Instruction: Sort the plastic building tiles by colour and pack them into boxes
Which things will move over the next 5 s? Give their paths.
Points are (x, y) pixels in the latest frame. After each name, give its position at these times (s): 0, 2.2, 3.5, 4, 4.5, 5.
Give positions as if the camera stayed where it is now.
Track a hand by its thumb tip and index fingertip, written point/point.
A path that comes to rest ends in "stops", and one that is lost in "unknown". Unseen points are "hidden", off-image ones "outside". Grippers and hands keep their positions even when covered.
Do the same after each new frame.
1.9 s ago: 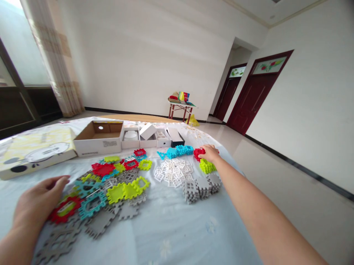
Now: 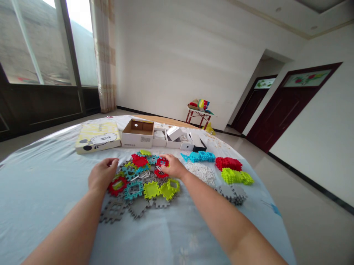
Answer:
lime square frame tile: (173, 185) (173, 185) (175, 182) (204, 159) (229, 170) hidden
right hand: (162, 167)/(158, 156) (232, 151)/(231, 148) (172, 188)/(166, 181) (199, 167)/(202, 153) (227, 168)/(232, 163) (188, 167)/(187, 161)

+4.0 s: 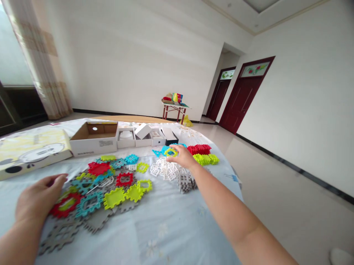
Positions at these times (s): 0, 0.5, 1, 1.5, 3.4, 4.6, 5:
lime square frame tile: (171, 152) (199, 157) hidden hidden hidden hidden hidden
lime square frame tile: (145, 185) (145, 185) (145, 185) (145, 185) (145, 185) (190, 149) (208, 153)
right hand: (167, 161)/(169, 147) (196, 156)/(201, 150) (157, 164)/(156, 158) (142, 167)/(140, 169) (199, 149)/(198, 149) (188, 155)/(190, 152) (206, 156)/(209, 153)

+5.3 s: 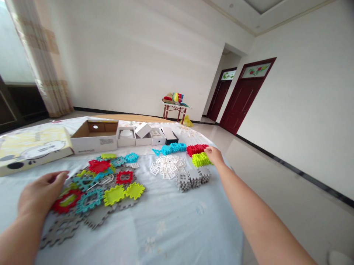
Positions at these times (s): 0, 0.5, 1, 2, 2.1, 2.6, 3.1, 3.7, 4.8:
red square window tile: (124, 177) (124, 177) (124, 177) (124, 177) (124, 177) (131, 173) (139, 178) (140, 166) hidden
small white lattice tile: (134, 165) (134, 165) (136, 167) (157, 167) hidden hidden hidden hidden hidden
right hand: (205, 150)/(205, 150) (151, 170)/(148, 167) (141, 172)/(134, 172) (154, 171)/(150, 169) (144, 178)/(140, 175) (132, 175)/(127, 174) (137, 175)/(137, 168) (137, 177)/(141, 159) (164, 155)/(164, 149)

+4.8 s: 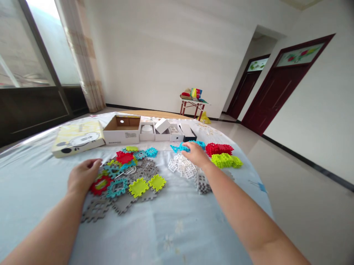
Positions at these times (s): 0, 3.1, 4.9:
lime solid pentagon tile: (139, 187) (139, 187) (167, 156)
right hand: (182, 152)/(182, 146) (229, 146)/(228, 147) (168, 167)/(172, 153)

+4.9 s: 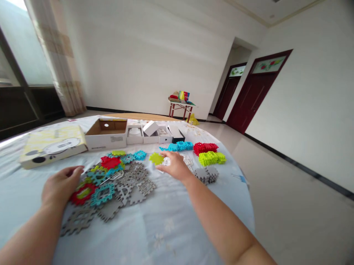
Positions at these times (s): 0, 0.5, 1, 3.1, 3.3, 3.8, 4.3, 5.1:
lime solid pentagon tile: (157, 158) (220, 149) hidden hidden hidden hidden hidden hidden
grey plastic tile: hidden hidden hidden (212, 163) (213, 171) stops
grey square lattice tile: hidden hidden hidden hidden hidden hidden (140, 175) (179, 160)
right hand: (158, 168)/(161, 155) (218, 151)/(222, 149) (210, 146)/(212, 144) (216, 170)/(207, 158) (219, 171)/(207, 161) (224, 162)/(219, 158) (222, 163)/(218, 161) (220, 163)/(217, 160)

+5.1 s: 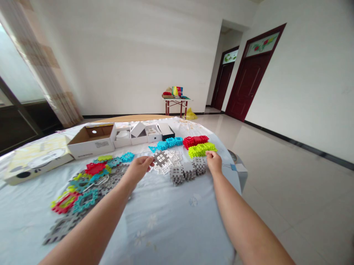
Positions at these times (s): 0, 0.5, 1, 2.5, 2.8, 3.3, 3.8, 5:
grey square lattice tile: (161, 158) (185, 164) hidden hidden hidden hidden hidden hidden
grey square lattice tile: hidden hidden hidden (142, 175) (139, 173) (177, 171) (181, 169) hidden
left hand: (153, 157)/(154, 165) (185, 157)/(183, 166) (137, 163)/(137, 165) (140, 182)/(138, 173) (138, 179)/(133, 172) (178, 179)/(174, 167) (185, 156)/(182, 153) (185, 155)/(185, 155)

